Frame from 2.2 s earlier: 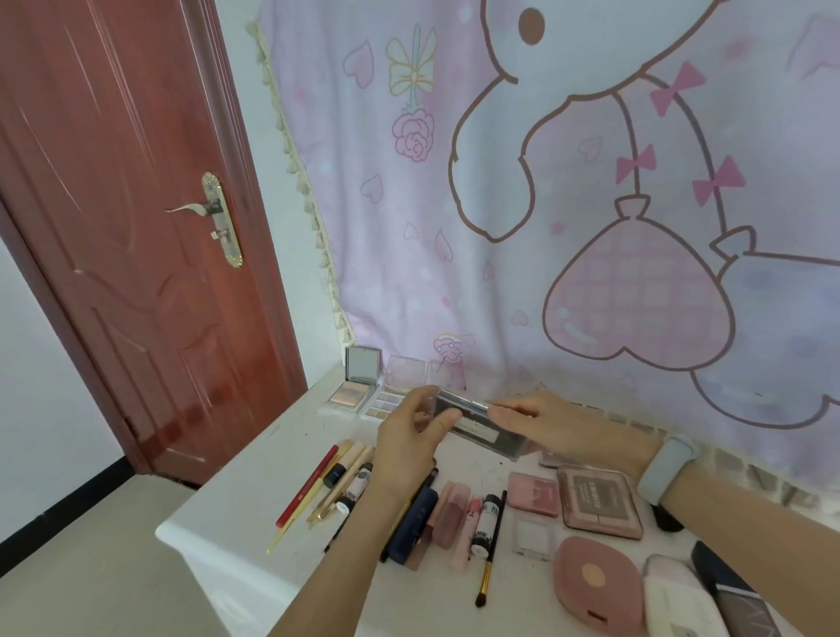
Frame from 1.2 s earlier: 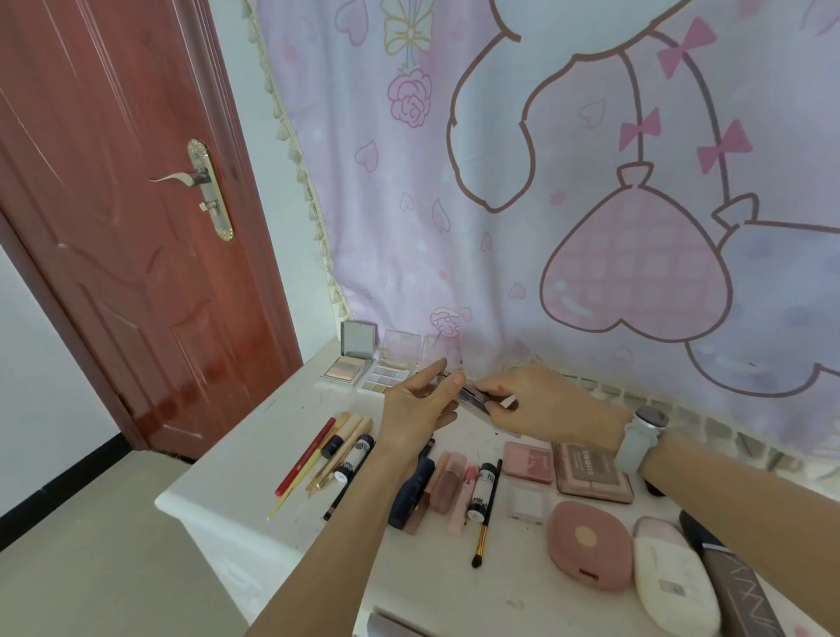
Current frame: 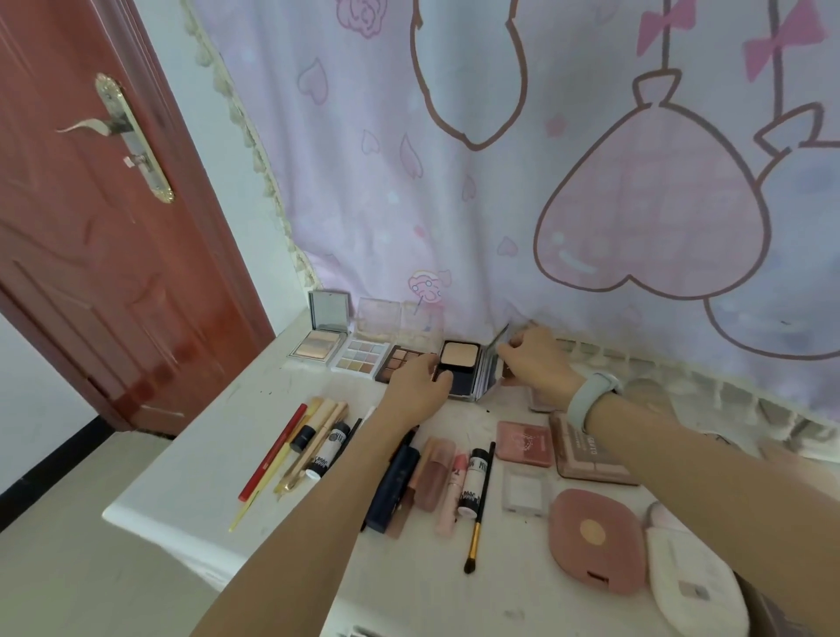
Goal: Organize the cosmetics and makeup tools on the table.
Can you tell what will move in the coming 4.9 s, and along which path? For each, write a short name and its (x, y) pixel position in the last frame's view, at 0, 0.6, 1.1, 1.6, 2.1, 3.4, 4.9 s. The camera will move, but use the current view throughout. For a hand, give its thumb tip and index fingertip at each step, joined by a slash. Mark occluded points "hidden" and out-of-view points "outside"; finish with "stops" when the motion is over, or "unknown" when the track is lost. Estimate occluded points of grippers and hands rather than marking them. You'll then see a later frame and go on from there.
small clear-lidded eyeshadow quad: (543, 401) (543, 386) (566, 403) (522, 426) (533, 420) (534, 381) (537, 380)
brown square contour palette: (591, 454) (591, 454) (591, 454) (591, 454) (591, 454) (591, 454) (667, 463)
left hand: (446, 370)/(454, 369) (489, 423)/(475, 452) (517, 389)/(531, 387) (494, 394)/(510, 390) (510, 384)/(544, 392) (520, 398)/(517, 384) (526, 429)/(535, 422)
right hand: (501, 348)/(509, 363) (526, 399)/(523, 360) (544, 420)/(535, 368) (554, 436)/(525, 399) (548, 418)/(525, 395) (564, 335)/(565, 352) (626, 430)/(607, 405)

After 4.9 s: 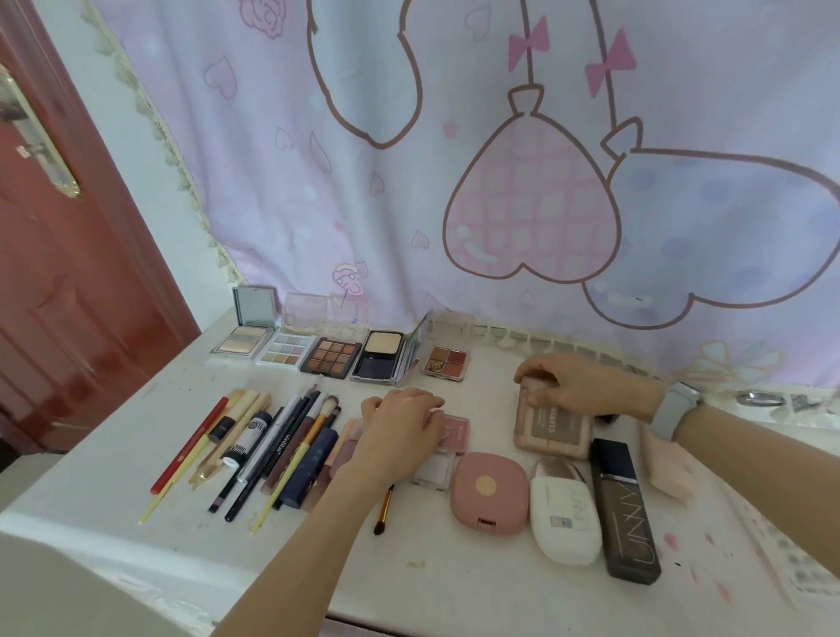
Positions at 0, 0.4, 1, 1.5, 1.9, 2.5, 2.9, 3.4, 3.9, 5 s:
brown square contour palette: (553, 423) (464, 367) (447, 381) (394, 370) (387, 389) (427, 418) (469, 401) (488, 367) (498, 360) (476, 372)
small pink blush palette: (453, 433) (453, 433) (453, 433) (453, 433) (453, 433) (453, 433) (453, 433) (453, 433) (453, 433) (431, 434)
left hand: (435, 404)/(446, 398) (423, 341)/(464, 364) (418, 355)/(448, 362) (432, 358)/(372, 303) (374, 345)/(418, 356) (412, 356)/(458, 375) (449, 350)/(499, 383) (471, 360)/(472, 373) (481, 395)/(470, 389) (389, 409)/(395, 395)
right hand: (522, 399)/(508, 378) (479, 355)/(488, 340) (465, 391)/(457, 378) (427, 376)/(433, 378) (441, 391)/(414, 374) (463, 410)/(429, 400) (504, 339)/(491, 348) (525, 305)/(513, 313) (526, 308)/(519, 307) (435, 430)/(452, 421)

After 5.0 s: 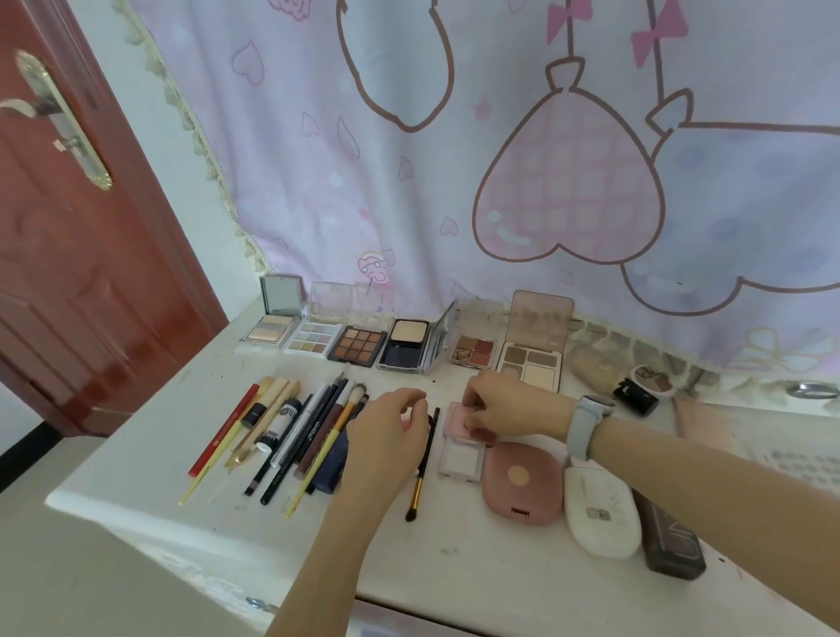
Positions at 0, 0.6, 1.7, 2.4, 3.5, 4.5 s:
small pink blush palette: (463, 423) (467, 376) (444, 412) (463, 392) (464, 379) (463, 379)
left hand: (419, 397)/(424, 383) (428, 390)/(426, 369) (426, 385)/(444, 403) (435, 383)/(448, 386) (436, 394)/(443, 363) (432, 444)/(448, 431)
right hand: (464, 419)/(480, 410) (475, 362)/(465, 347) (460, 415)/(442, 403) (505, 348)/(499, 363) (490, 349)/(488, 337) (490, 503)/(480, 403)

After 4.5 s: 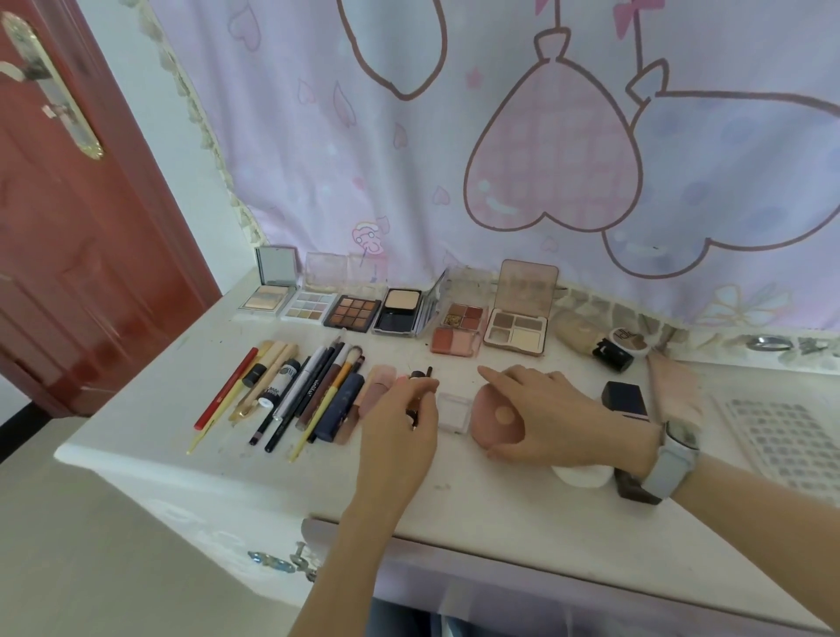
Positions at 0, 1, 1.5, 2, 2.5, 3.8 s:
round pink cushion compact: (497, 418) (436, 384) (401, 369) (220, 334) (190, 346) (186, 343)
red eyeliner pen: (226, 389) (226, 389) (226, 389) (226, 389) (226, 389) (234, 373)
left hand: (426, 391)/(441, 380) (424, 368)/(441, 375) (403, 356)/(414, 350) (208, 320)/(231, 324) (160, 339)/(172, 354) (217, 388)/(226, 387)
right hand: (479, 445)/(471, 358) (456, 381)/(437, 373) (422, 374)/(396, 356) (204, 312)/(239, 329) (226, 288)/(236, 307) (250, 380)/(237, 375)

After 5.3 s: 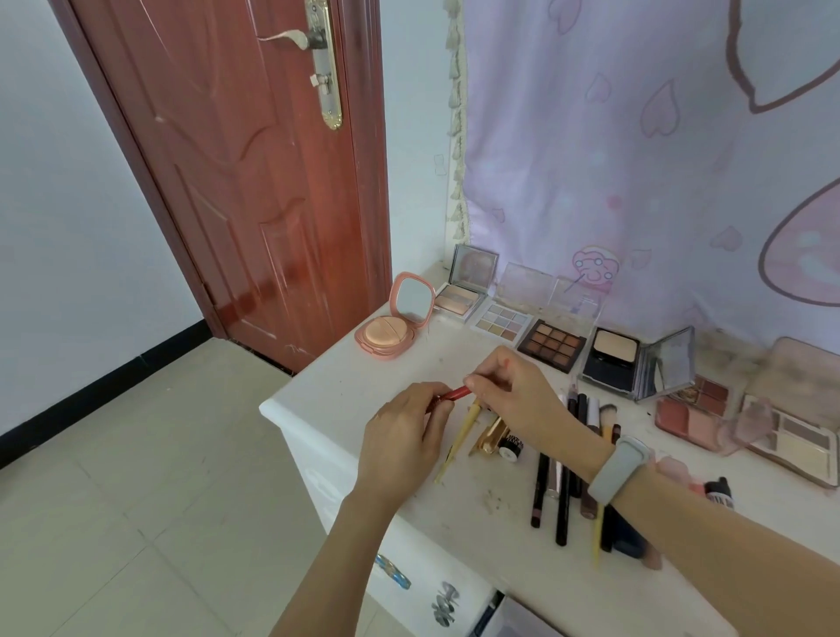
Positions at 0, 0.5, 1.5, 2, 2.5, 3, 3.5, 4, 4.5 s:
red eyeliner pen: (444, 398) (435, 404) (412, 376) (425, 383) stops
red eyeliner cap: (462, 391) (453, 392) (447, 383) (442, 388) stops
yellow makeup brush: (462, 435) (462, 435) (462, 435) (454, 437) (440, 389) (391, 350) (403, 360) (414, 365) (414, 365)
black lip gloss cap with applicator: (469, 391) (469, 391) (469, 391) (469, 391) (469, 391) (469, 391) (491, 391) (508, 332) (537, 360)
left hand: (443, 399)/(448, 391) (450, 398)/(455, 391) (404, 384)/(404, 364) (406, 395)/(417, 375) (410, 393)/(412, 391) (350, 375)/(353, 379) (372, 386)/(368, 391) (436, 385)/(425, 368) (453, 363)/(449, 351)
right hand: (462, 375)/(474, 380) (455, 374)/(463, 384) (453, 372)/(441, 373) (453, 428)/(441, 419) (477, 381)/(453, 385) (496, 350)/(480, 347) (478, 400)/(470, 387) (500, 335)/(498, 325) (535, 343)/(526, 348)

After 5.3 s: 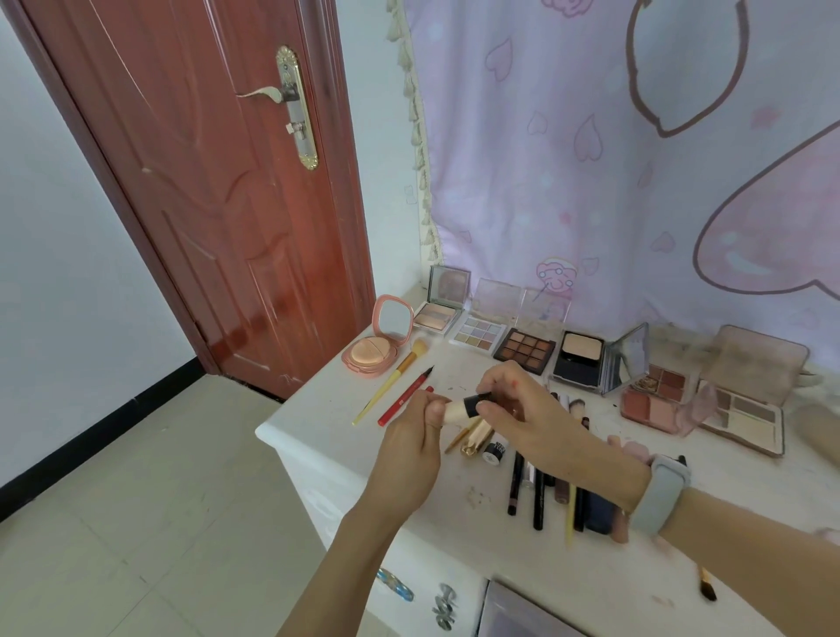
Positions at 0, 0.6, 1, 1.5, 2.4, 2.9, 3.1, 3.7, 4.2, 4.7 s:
cream lip gloss tube: (454, 411) (439, 444) (421, 443) (413, 445) (458, 345) (465, 358) stops
black lip gloss cap with applicator: (478, 405) (467, 440) (447, 436) (449, 434) (493, 354) (482, 372) stops
thin gold makeup brush: (459, 437) (459, 437) (459, 437) (459, 437) (459, 437) (459, 437) (459, 437) (472, 424) (412, 388) (398, 387)
left hand: (440, 398)/(453, 415) (427, 424)/(439, 437) (418, 437)/(425, 448) (404, 437)/(420, 441) (463, 342)/(456, 346) (471, 350)/(465, 352) (471, 353)/(468, 343) (470, 414)/(469, 403) (394, 410)/(396, 403) (371, 388)/(367, 381)
right hand: (476, 400)/(475, 395) (459, 436)/(454, 426) (443, 448)/(429, 400) (443, 435)/(426, 406) (487, 360)/(486, 357) (479, 372)/(475, 361) (481, 378)/(478, 367) (505, 424)/(477, 417) stops

